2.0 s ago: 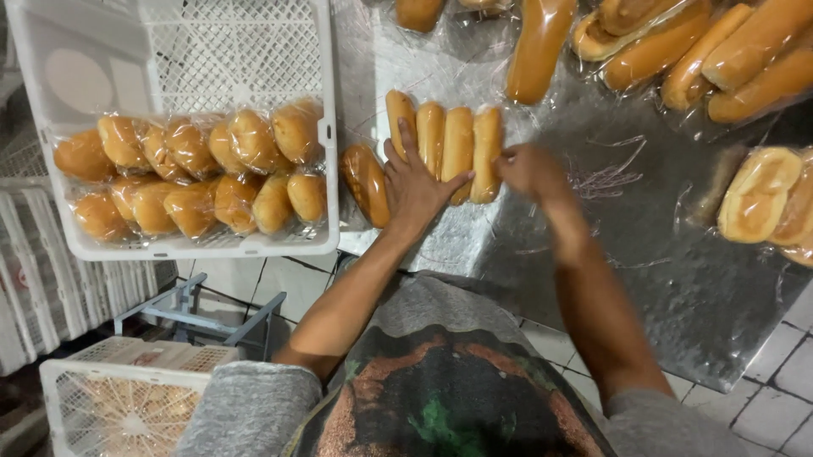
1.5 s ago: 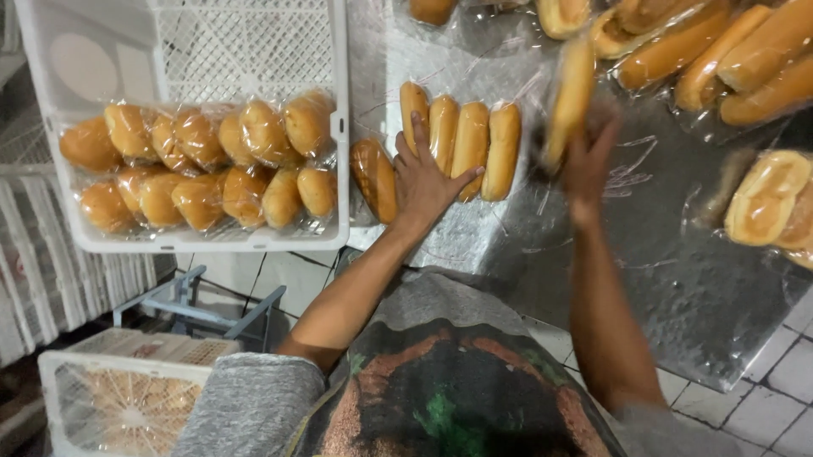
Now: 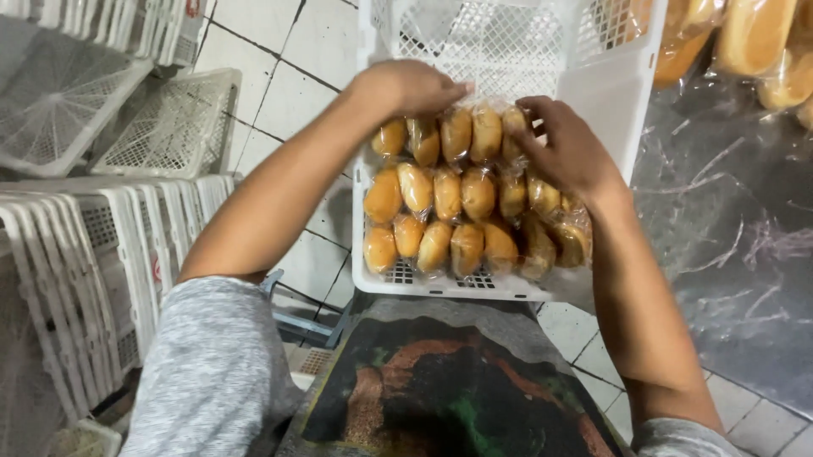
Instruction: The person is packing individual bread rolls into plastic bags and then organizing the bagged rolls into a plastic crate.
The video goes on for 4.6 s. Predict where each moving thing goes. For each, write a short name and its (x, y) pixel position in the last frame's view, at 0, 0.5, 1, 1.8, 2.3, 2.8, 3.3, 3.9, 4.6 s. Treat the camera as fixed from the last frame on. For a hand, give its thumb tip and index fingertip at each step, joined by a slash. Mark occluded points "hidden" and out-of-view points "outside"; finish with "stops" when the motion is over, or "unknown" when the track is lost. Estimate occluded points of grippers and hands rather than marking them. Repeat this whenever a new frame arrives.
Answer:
bunch of bagged bread rolls: (451, 135) (476, 139) (481, 134) (481, 134) (481, 134) (481, 134) (485, 119) (478, 133) (464, 131)
bagged bread roll: hidden hidden (602, 230) (687, 269) (707, 208) (791, 135) (706, 107) (559, 133) (553, 128)
bagged bread roll: hidden hidden hidden (724, 29) (716, 200) (806, 136) (771, 115) (603, 103) (591, 113)
left hand: (475, 85)/(437, 114) (498, 140)/(513, 118) (621, 150)/(630, 115) (699, 291)/(673, 244) (720, 231)/(684, 181) (788, 166)/outside (557, 127)/(591, 62) (507, 135)/(529, 91) (540, 85)/(516, 90)
right hand: (510, 122)/(518, 102) (590, 124)/(586, 96) (590, 259)/(631, 219) (703, 73)/(765, 15) (745, 247)/(738, 201) (794, 188)/(794, 130) (682, 189)/(791, 153) (575, 114)/(599, 114) (568, 125)/(580, 105)

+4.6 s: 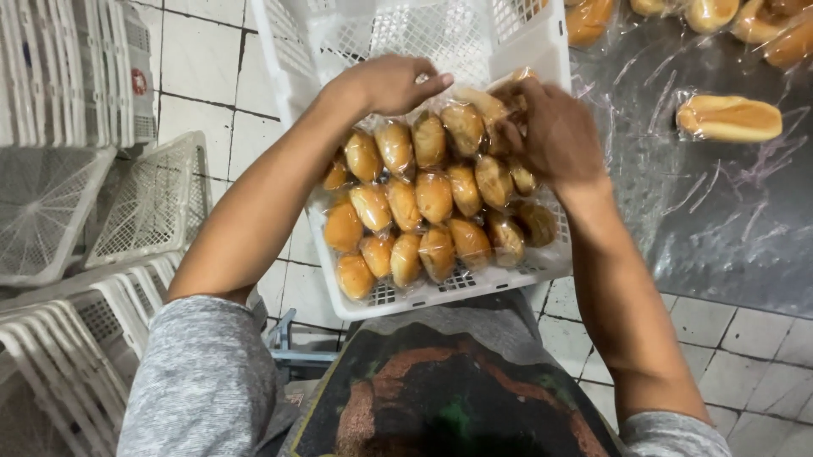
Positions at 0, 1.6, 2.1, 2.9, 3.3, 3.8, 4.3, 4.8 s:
bagged bread roll: (729, 118) (729, 118) (729, 118) (726, 109) (613, 142) (591, 100) (585, 114) (580, 119)
bagged bread roll: hidden (587, 154) (565, 150) (672, 178) (583, 131) (561, 99) (552, 113) (550, 117)
bunch of bagged bread rolls: hidden hidden hidden hidden hidden (587, 105) (587, 120) (594, 125)
left hand: (459, 83)/(443, 90) (117, 175)/(133, 165) (281, 123)/(271, 94) (698, 189)/(674, 158) (636, 151)/(596, 141) (645, 108)/(566, 107) (634, 119)/(562, 117) (632, 134)/(565, 122)
right hand: (502, 111)/(508, 89) (594, 91)/(614, 53) (562, 179)/(576, 172) (713, 122)/(724, 109) outside (631, 151)/(622, 130) (592, 58)/(615, 23) (638, 101)/(642, 87)

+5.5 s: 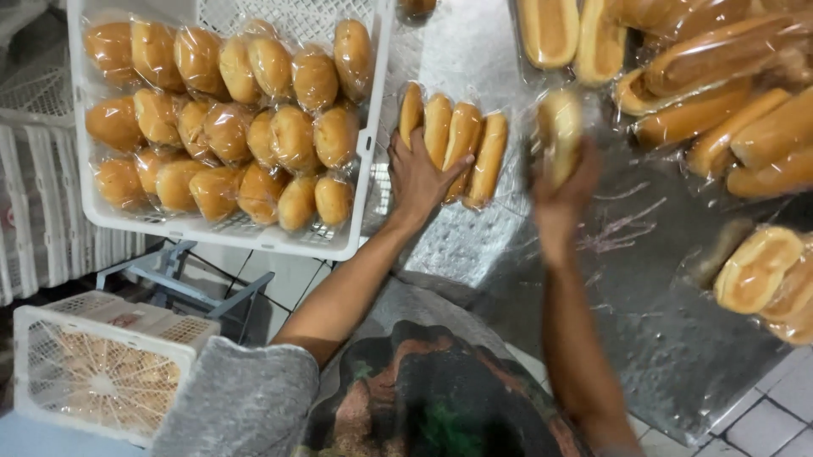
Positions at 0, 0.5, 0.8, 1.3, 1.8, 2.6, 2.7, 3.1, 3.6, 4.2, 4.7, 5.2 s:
bunch of bagged bread rolls: (453, 143) (484, 141) outside (260, 17) (216, 7) outside outside outside outside outside outside (265, 7)
pair of bagged bread rolls: hidden hidden hidden hidden hidden (482, 85) (503, 110) (532, 217) (509, 212) (518, 164) outside outside
left hand: (476, 162)/(425, 130) (457, 193)/(413, 125) outside outside/(245, 0) outside (359, 193)/(376, 170) (416, 216)/(434, 188) (529, 207)/(518, 187) (498, 213)/(488, 186) (472, 209)/(473, 141) unknown
right hand: (529, 163)/(569, 137) (496, 201)/(556, 167) (284, 93)/outside outside outside (485, 126)/(493, 104) (514, 151)/(514, 136) (528, 267)/(527, 264) (504, 263)/(529, 242) (449, 224)/(545, 186) outside outside/(388, 3)

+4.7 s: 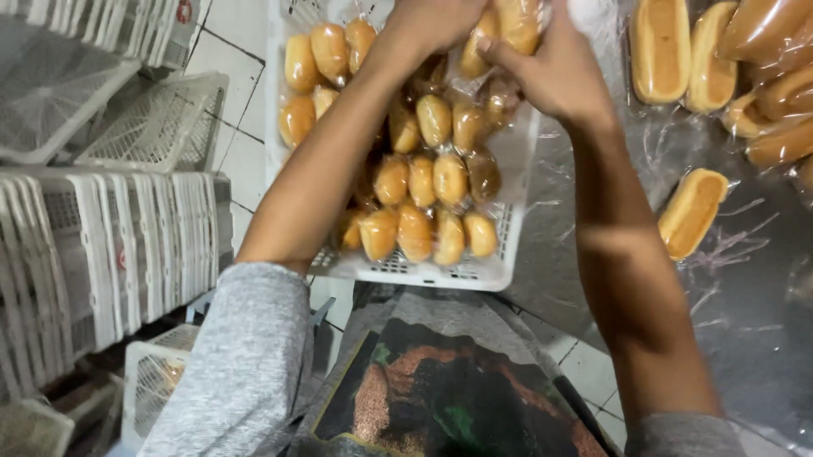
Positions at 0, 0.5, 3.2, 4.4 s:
bunch of bagged bread rolls: (356, 53) (406, 62) (381, 56) (381, 56)
pair of bagged bread rolls: (502, 32) (479, 51) (493, 58) (493, 58)
pile of bagged bread rolls: (750, 70) (750, 70) outside outside
right hand: (481, 45)/(517, 7) (483, 50)/(521, 51) unknown

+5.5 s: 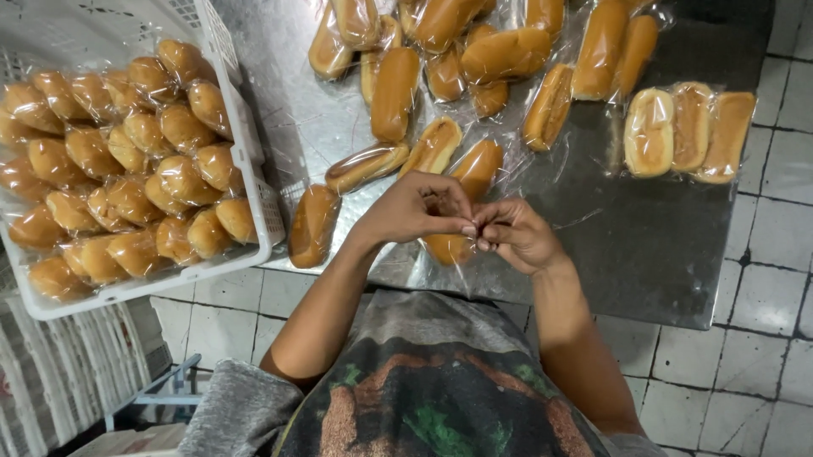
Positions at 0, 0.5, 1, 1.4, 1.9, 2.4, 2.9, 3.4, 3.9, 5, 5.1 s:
bagged bread roll: (450, 239) (451, 248) (455, 241) (450, 259) (458, 257) (454, 188) (466, 240) (454, 170) (469, 158) (342, 214) (342, 214)
bagged bread roll: (394, 94) (394, 94) (394, 94) (394, 94) (394, 94) (394, 94) (394, 94) (394, 94) (394, 94) (327, 147) (313, 154)
left hand: (472, 243)/(472, 230) (468, 242)/(466, 226) (464, 224)/(462, 212) (466, 255)/(462, 239) (480, 253)/(475, 238) (434, 162)/(436, 161) (447, 158)/(445, 155) (433, 201)/(427, 203) (449, 184)/(451, 183) (331, 154)/(302, 129) (321, 152)/(287, 130)
right hand: (475, 239)/(474, 235) (474, 242)/(474, 240) (484, 221)/(477, 224) (471, 252)/(480, 248) (478, 253)/(482, 247) (573, 238)/(637, 181) (527, 179)/(523, 189) (472, 210)/(477, 211) (480, 203)/(491, 188) (407, 129)/(397, 95) (473, 95)/(466, 36)

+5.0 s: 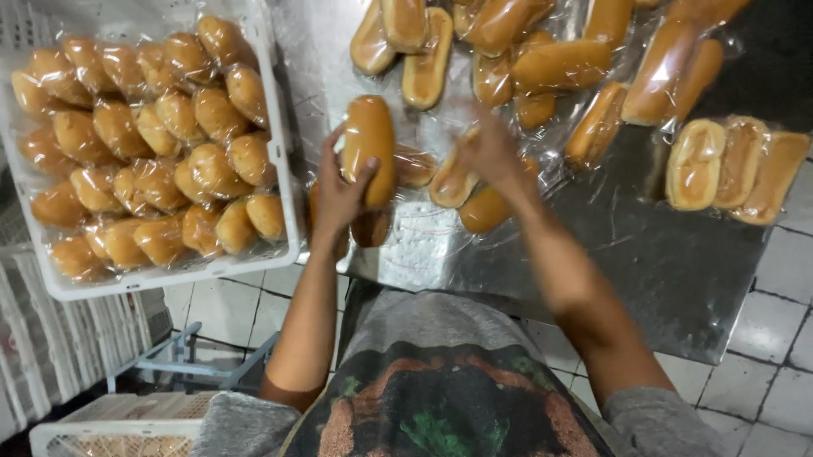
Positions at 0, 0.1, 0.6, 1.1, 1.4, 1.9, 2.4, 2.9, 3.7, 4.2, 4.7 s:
bagged bread roll: (368, 150) (352, 154) (328, 176) stops
bagged bread roll: (561, 66) (564, 63) (450, 167) (499, 221) (499, 250) (485, 244) (523, 231) (484, 192) (442, 149) stops
bagged bread roll: (607, 18) (607, 18) (607, 18) (607, 18) (607, 18) (607, 18) (607, 18) (607, 18) (607, 18) (570, 25) (519, 177)
left hand: (373, 159)/(342, 127) (361, 155)/(326, 125) (443, 156)/(446, 143) (485, 171)/(496, 172) (521, 218)/(518, 212) (473, 195)/(469, 195) (511, 178)/(504, 178) (457, 216)/(451, 213) (408, 246)/(404, 256) (470, 171)/(473, 162) (513, 158)/(513, 134)
right hand: (451, 136)/(446, 100) (523, 106)/(526, 44) (498, 174)/(500, 149) (500, 237)/(519, 184) (533, 211)/(521, 217) (633, 273)/(632, 269) (569, 212)/(560, 214) (501, 230)/(505, 229) (487, 126)/(493, 107) (560, 58)/(582, 34) (514, 191)/(521, 169)

